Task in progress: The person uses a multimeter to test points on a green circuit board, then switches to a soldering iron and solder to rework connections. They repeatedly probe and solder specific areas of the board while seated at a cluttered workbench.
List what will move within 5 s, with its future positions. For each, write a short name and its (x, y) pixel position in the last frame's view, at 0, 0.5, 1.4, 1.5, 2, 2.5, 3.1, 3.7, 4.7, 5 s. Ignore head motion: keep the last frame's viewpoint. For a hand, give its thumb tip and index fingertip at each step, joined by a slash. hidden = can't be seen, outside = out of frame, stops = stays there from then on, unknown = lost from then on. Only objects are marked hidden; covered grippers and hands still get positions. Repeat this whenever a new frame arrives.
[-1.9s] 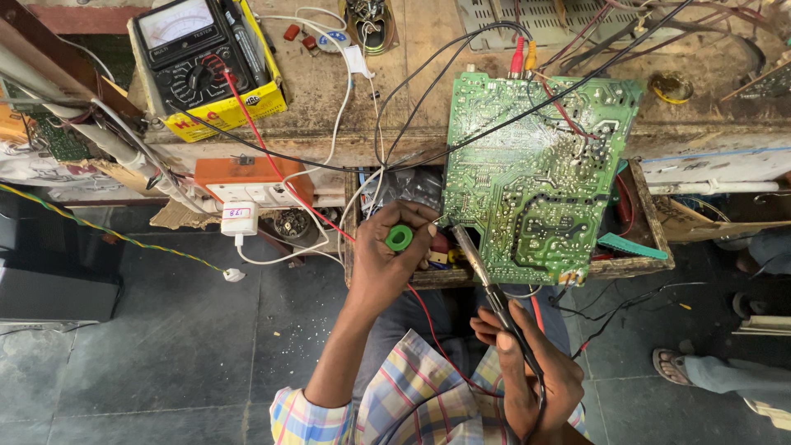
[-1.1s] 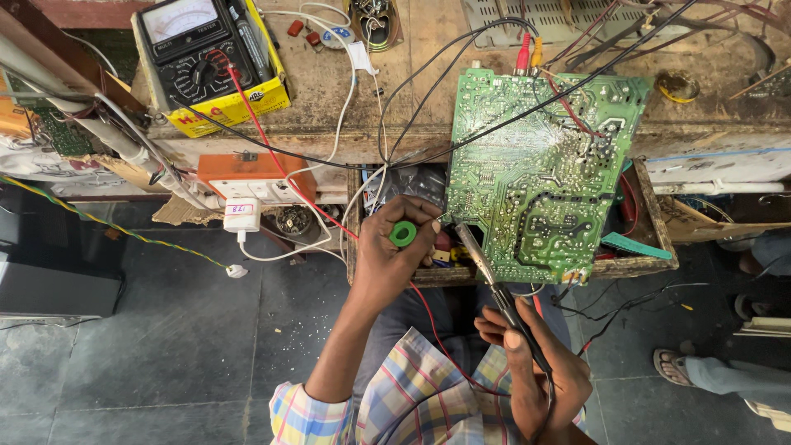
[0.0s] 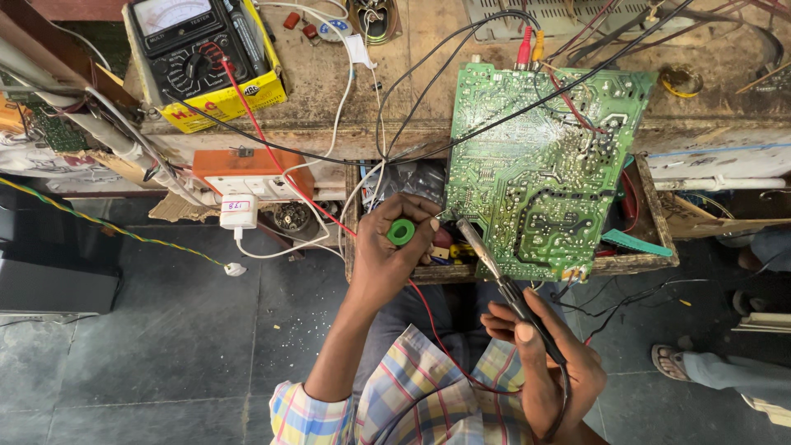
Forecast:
black-handled soldering iron: (512, 292) (511, 292) (516, 289) (516, 287) (525, 285) (516, 288) (531, 283) (523, 278) (518, 281) (517, 281)
right hand: (529, 325)/(530, 288) (529, 321)/(529, 286) (535, 319)/(534, 283) (533, 318)/(533, 282) (543, 320)/(544, 283) (534, 318)/(533, 282) (552, 316)/(552, 279) (543, 311)/(543, 275) (535, 314)/(535, 277) (535, 314)/(534, 279)

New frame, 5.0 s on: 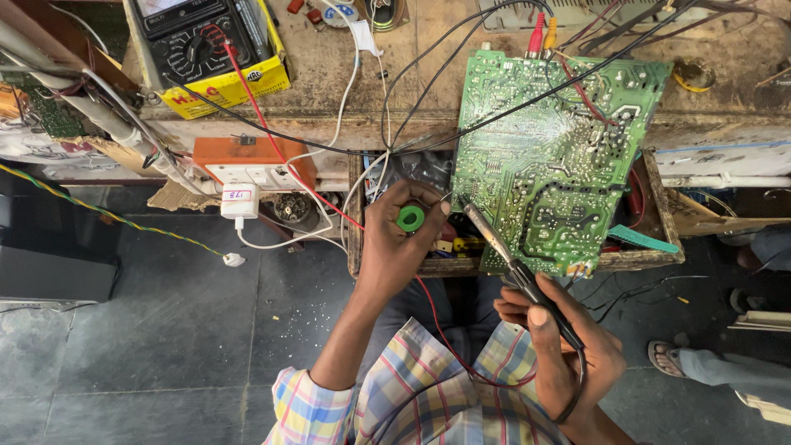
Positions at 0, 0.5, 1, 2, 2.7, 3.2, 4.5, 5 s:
black-handled soldering iron: (523, 276) (520, 281) (539, 269) (542, 265) stops
right hand: (541, 310)/(540, 274) (538, 313)/(537, 278) (573, 297)/(561, 265) (580, 293)/(563, 261) (580, 294)/(567, 261) (571, 295)/(565, 261) (576, 293)/(567, 261) (582, 291)/(569, 259)

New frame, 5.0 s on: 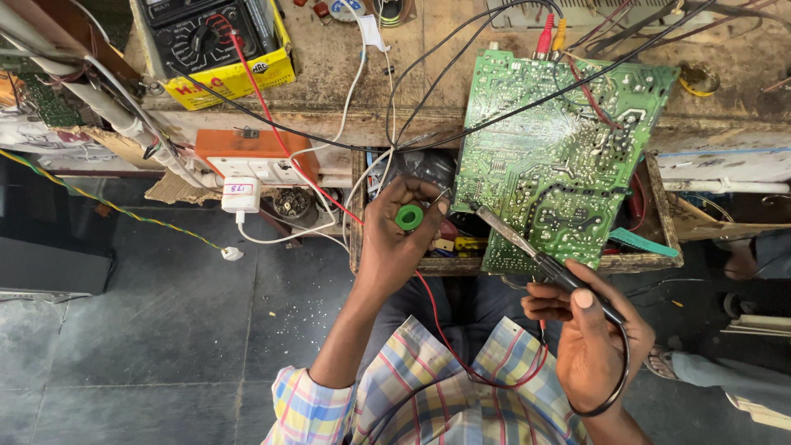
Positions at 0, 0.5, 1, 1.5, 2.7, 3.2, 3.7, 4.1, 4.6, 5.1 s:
black-handled soldering iron: (549, 265) (550, 267) (537, 273) (532, 274) (527, 283) (529, 280) (595, 285) outside outside outside
green spool of solder wire: (409, 218) (407, 217) (404, 218) (404, 219) (403, 221) (404, 221) (398, 220) (330, 116) (333, 65) (324, 67)
left hand: (444, 203)/(439, 196) (444, 203)/(438, 198) (444, 204)/(436, 198) (444, 205)/(436, 198) (443, 206)/(435, 200) (443, 206)/(437, 200) (438, 207)/(429, 194) (372, 137)/(331, 62) (368, 77)/(350, 30) (376, 142)/(353, 106)
right hand: (585, 292)/(571, 260) (586, 297)/(574, 264) (570, 303)/(559, 269) (564, 304)/(556, 270) (557, 313)/(547, 279) (558, 310)/(550, 276) (637, 337)/(633, 292) outside outside outside

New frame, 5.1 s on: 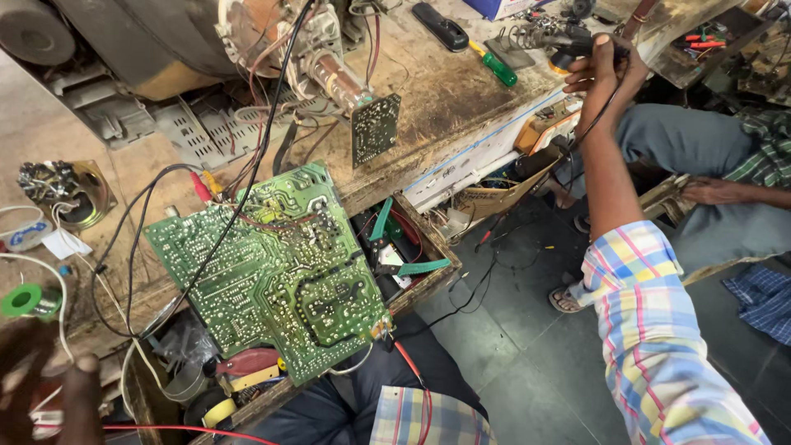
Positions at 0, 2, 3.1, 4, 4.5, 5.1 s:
red multimeter test probe: (407, 360) (407, 360) (373, 413) outside outside (278, 405)
left hand: (99, 355)/(48, 346) outside outside/(308, 441) (201, 441)/(196, 423) (200, 430)/(205, 391) (259, 403)/(234, 375)
right hand: (607, 38)/(600, 35) (495, 267)/(495, 253) (403, 438)/(375, 439) (394, 406)/(383, 395) (397, 381)/(388, 376) (307, 400)/(287, 394)

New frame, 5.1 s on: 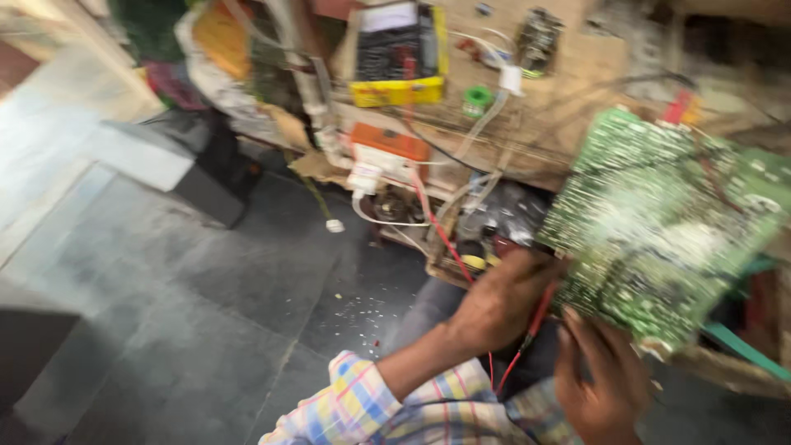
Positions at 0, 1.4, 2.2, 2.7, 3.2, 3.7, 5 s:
red multimeter test probe: (543, 309) (617, 304) (608, 295) (601, 300) (600, 299) (600, 300) (625, 281)
left hand: (547, 295)/(569, 263) (548, 253)/(549, 243) stops
right hand: (566, 333)/(570, 314) (579, 279)/(599, 261) (579, 277)/(595, 258) (582, 278)/(596, 260) (582, 278)/(595, 261) (583, 278)/(594, 258) (595, 261)/(607, 242)

